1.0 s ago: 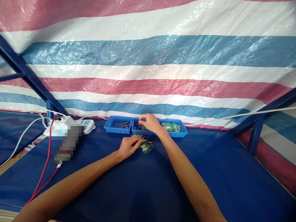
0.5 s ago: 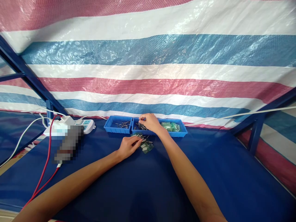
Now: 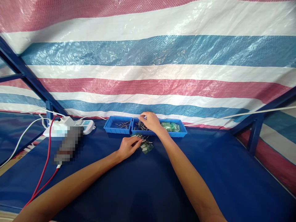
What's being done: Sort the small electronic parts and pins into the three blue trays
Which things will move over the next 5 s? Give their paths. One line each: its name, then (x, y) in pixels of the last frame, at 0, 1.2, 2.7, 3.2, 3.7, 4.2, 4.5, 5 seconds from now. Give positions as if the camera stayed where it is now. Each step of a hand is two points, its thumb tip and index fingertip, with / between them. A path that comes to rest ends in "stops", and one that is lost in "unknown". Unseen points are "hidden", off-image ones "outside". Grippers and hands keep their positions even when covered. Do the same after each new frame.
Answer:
right hand: (140, 117)/(140, 118) (149, 139)/(146, 140) (149, 140)/(145, 139) (149, 140)/(145, 140) (149, 141)/(145, 140) (148, 141)/(145, 140) (148, 142)/(144, 141) (146, 144)/(143, 141)

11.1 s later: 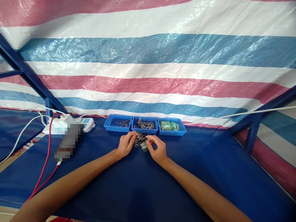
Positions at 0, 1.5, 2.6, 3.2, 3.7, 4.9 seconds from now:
thin metal pin: (137, 135) (126, 119) hidden hidden hidden hidden
left hand: (135, 136)/(138, 135) (124, 119)/(126, 119) (132, 133)/(133, 134) (132, 135)/(132, 136) (140, 136)/(141, 136) (141, 140)/(142, 139)

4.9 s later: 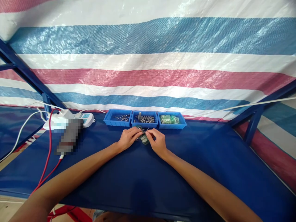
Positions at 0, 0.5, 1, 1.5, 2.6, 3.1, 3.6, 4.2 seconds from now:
right hand: (147, 133)/(146, 135) (147, 133)/(146, 136) (149, 133)/(147, 129) (150, 134)/(147, 131) stops

